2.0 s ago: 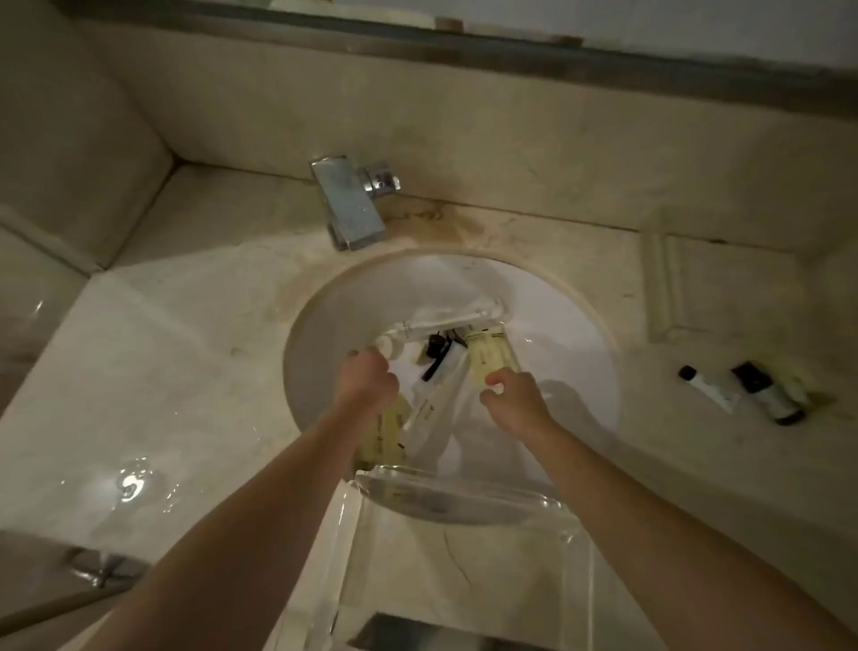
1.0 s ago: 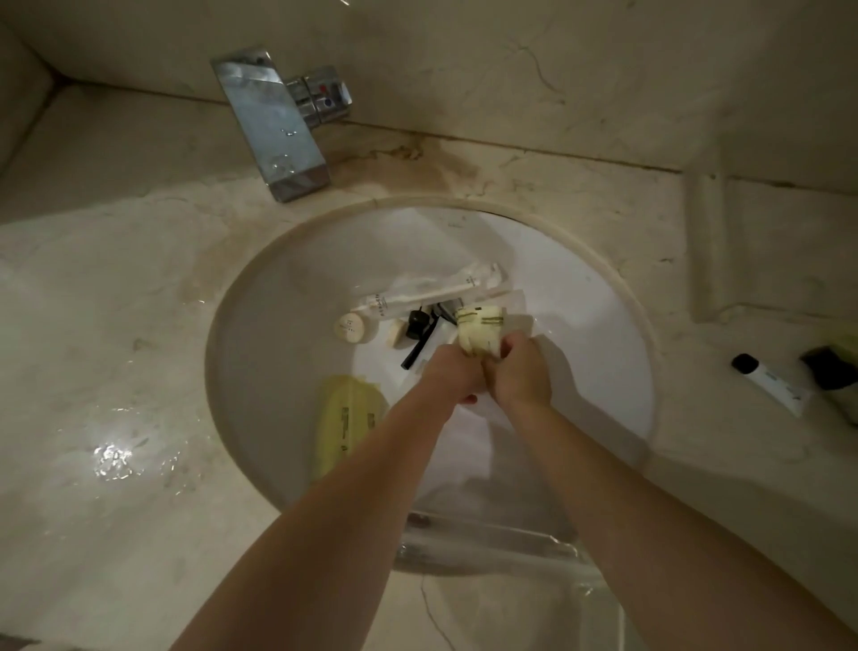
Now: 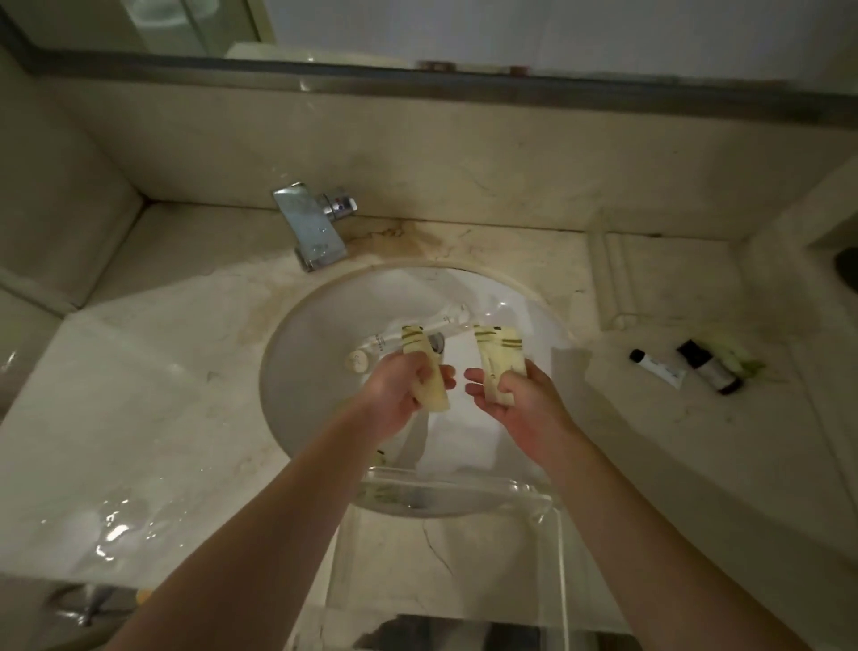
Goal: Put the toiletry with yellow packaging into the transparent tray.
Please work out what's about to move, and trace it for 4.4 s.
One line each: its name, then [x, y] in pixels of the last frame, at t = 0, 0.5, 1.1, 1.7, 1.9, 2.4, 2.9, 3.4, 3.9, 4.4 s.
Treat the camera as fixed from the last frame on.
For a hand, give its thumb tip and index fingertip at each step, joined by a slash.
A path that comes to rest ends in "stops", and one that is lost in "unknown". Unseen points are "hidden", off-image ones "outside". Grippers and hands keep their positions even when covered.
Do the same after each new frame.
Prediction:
short yellow striped sachet: [424, 368] [423, 430] [403, 480] [390, 607] [383, 625] [396, 619] [382, 616] stops
short yellow striped sachet: [501, 362] [499, 420] [494, 485] [492, 580] [482, 616] stops
left hand: [427, 379]/[438, 362] [416, 433]/[412, 410] [399, 469]/[395, 454] [376, 585]/[394, 554] [361, 599]/[371, 589] [376, 594]/[408, 549] [323, 425]/[321, 411] [340, 420]/[339, 422] [354, 426]/[374, 418] [356, 431]/[360, 431]
right hand: [496, 388]/[486, 367] [505, 434]/[520, 427] [504, 472]/[500, 480] [488, 559]/[484, 572] [474, 597]/[472, 611] [472, 603]/[467, 579] [423, 462]/[424, 470] [366, 437]/[367, 418] [362, 437]/[374, 423] [384, 451]/[385, 445]

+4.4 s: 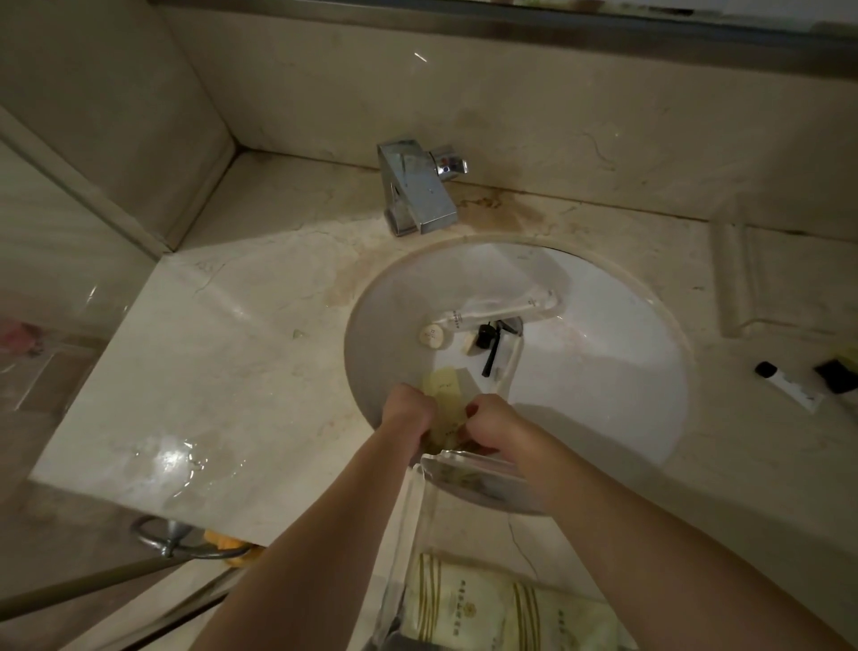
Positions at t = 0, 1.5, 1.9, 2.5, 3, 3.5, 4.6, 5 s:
long yellow packet: hidden [473, 392] [526, 498] [506, 564] stops
long yellow packet: [448, 408] [495, 371] [532, 431] [519, 518] [499, 507] [496, 515] [524, 523] [524, 523]
long yellow packet: hidden hidden hidden [464, 446] [464, 446] [464, 446] [459, 413] [469, 408]
left hand: [432, 409]/[434, 409] [444, 354]/[429, 338] [448, 478]/[464, 467] [455, 521]/[452, 541] [459, 523]/[451, 502] [464, 553]/[447, 511] [445, 421]/[453, 428] [447, 437]/[461, 432]
right hand: [459, 433]/[460, 427] [513, 419]/[511, 400] [569, 498]/[570, 478] [571, 542]/[564, 547] [547, 526]/[532, 503] [541, 536]/[541, 528] [480, 443]/[481, 450] [493, 439]/[484, 437]

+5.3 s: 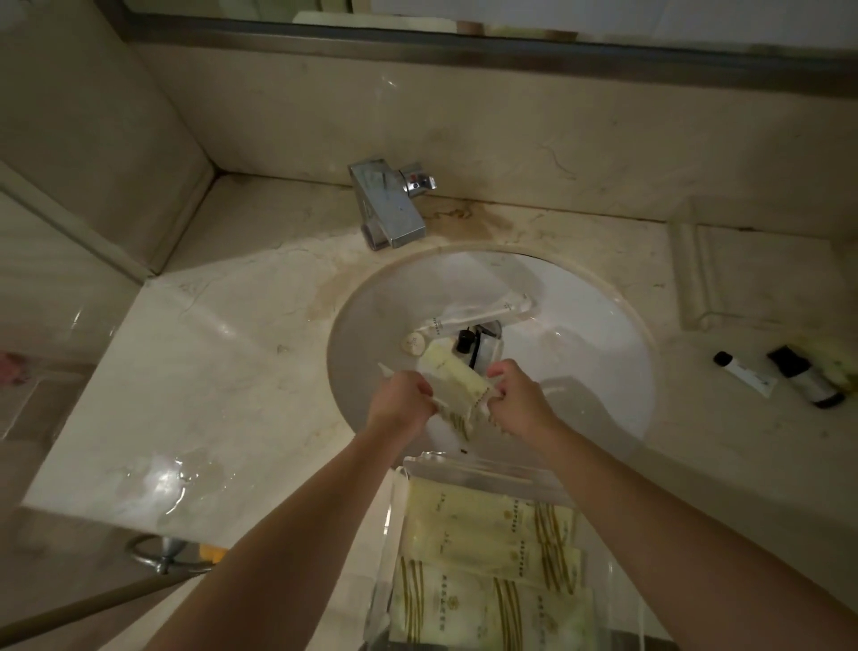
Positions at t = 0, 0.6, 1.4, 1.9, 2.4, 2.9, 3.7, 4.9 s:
long pale yellow packet: [429, 401] [472, 400] [515, 595] [516, 597] [510, 609] [498, 625] stops
long yellow packet: [457, 378] [509, 358] [561, 453] [547, 474] [518, 489] [489, 517] [485, 529] [493, 501]
left hand: [431, 405]/[432, 397] [448, 373]/[460, 373] [490, 528]/[508, 523] [489, 554]/[502, 523] [467, 537]/[475, 527] [454, 499]/[462, 473] [458, 506]/[462, 481] [511, 475]/[534, 448]
right hand: [494, 398]/[484, 378] [542, 379]/[536, 372] [585, 465]/[587, 464] [583, 480]/[577, 478] [559, 484]/[552, 484] [539, 524]/[529, 505] [511, 535]/[520, 497] [568, 462]/[587, 427]

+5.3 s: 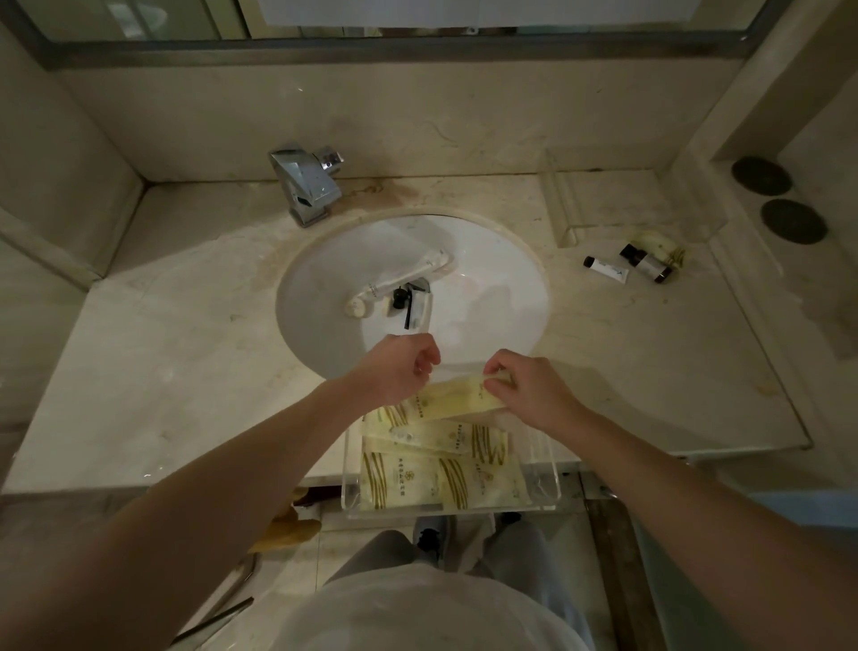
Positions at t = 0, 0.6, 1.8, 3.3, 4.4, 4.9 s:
long pale yellow packet: [440, 438] [440, 438] [423, 429] [434, 413] [433, 432] [428, 433]
left hand: [421, 371]/[436, 364] [400, 415]/[401, 395] [407, 436]/[394, 406] [426, 408]/[454, 386] [402, 434]/[409, 414] [397, 445]/[390, 428]
right hand: [486, 382]/[485, 377] [480, 424]/[488, 396] [465, 442]/[462, 435] [466, 390]/[462, 369] [474, 445]/[469, 411] [476, 452]/[467, 437]

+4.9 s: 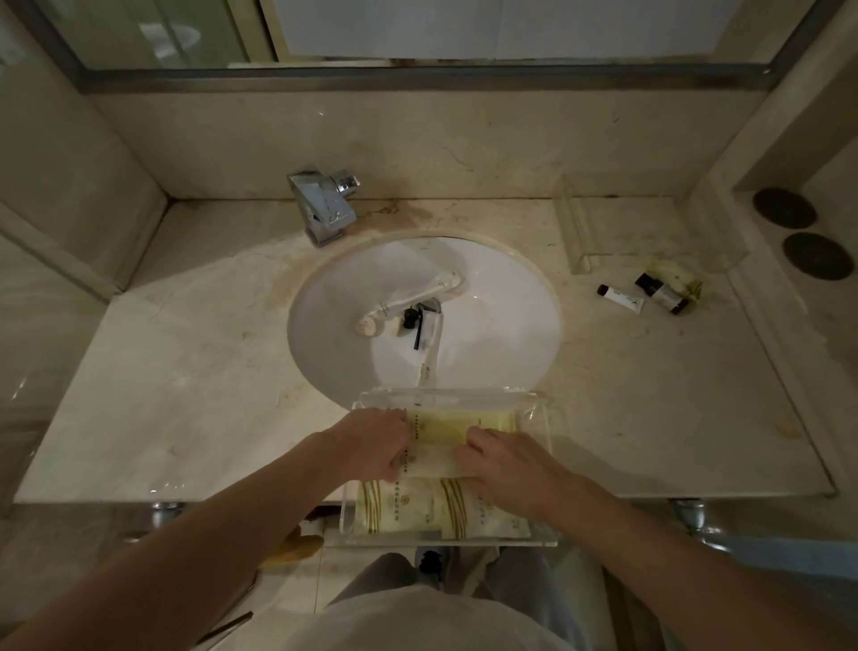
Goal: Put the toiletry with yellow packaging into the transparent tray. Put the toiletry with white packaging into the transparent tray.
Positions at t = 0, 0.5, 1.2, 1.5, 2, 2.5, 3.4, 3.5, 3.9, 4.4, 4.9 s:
white wrapped toothbrush packet: [430, 349] [430, 349] [430, 349] [426, 352] [403, 334] [397, 316] [407, 335] [407, 335] [413, 350] [427, 386] [426, 386]
white wrapped toothbrush packet: [416, 295] [416, 295] [416, 295] [419, 296] [439, 292] [459, 289] [494, 340] [499, 344] [499, 365] [461, 385] [438, 415]
left hand: [401, 473]/[395, 455] [418, 341]/[413, 339] [435, 365]/[431, 357] [427, 367]/[431, 357] [401, 339]/[403, 327] [396, 328]/[400, 311] [420, 301]/[440, 315] [418, 303]/[438, 316] [431, 343]/[437, 321] [475, 384]/[475, 357] [439, 405]/[448, 379]
right hand: [481, 485]/[472, 468] [468, 336]/[468, 323] [444, 312]/[437, 320] [449, 312]/[442, 309] [451, 307]/[452, 299] [463, 290]/[475, 308] [486, 346]/[489, 354] [494, 340]/[495, 356] [488, 363]/[489, 347] [467, 383]/[463, 357] [500, 406]/[516, 403]

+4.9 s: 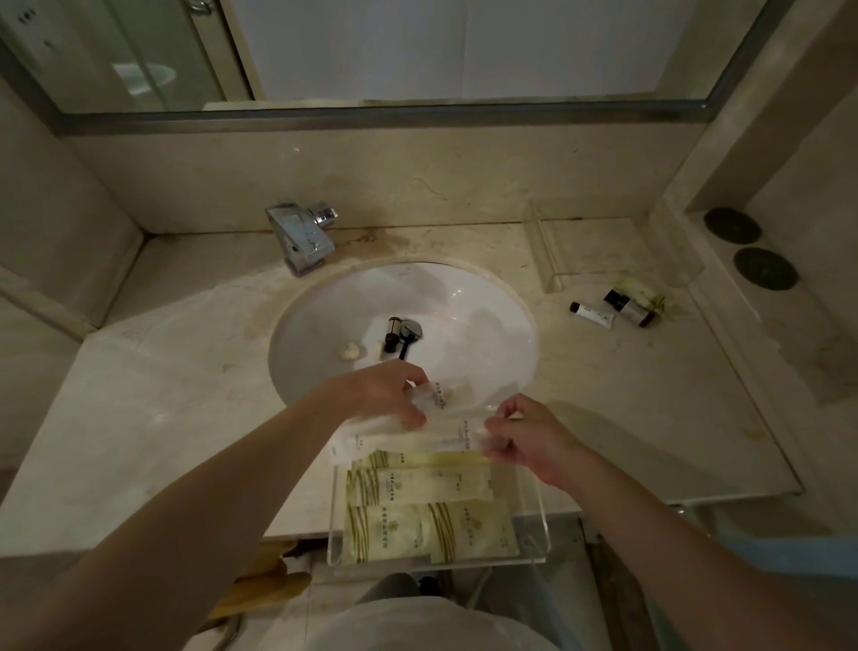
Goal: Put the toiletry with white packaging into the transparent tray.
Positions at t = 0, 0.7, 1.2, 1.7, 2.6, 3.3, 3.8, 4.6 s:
white wrapped toothbrush packet: [409, 409] [414, 417] [420, 445] [434, 436] [431, 448] stops
white wrapped toothbrush packet: [422, 438] [420, 447] [430, 473] stops
small yellow striped sachet: [641, 295] [641, 295] [641, 295] [641, 295] [641, 295] [632, 291] [628, 314] [468, 356]
left hand: [423, 428]/[431, 401] [416, 426]/[432, 402] [433, 454]/[448, 449] [414, 445]/[417, 439] [586, 329]/[583, 331] [623, 299]/[626, 302] [619, 319]/[610, 308] [444, 347]/[448, 342]
right hand: [483, 424]/[498, 421] [498, 411]/[497, 389] [478, 448]/[476, 449] [466, 455]/[479, 420] [603, 357]/[608, 355] [643, 295]/[646, 302] [631, 329]/[650, 315] [494, 336]/[500, 349]

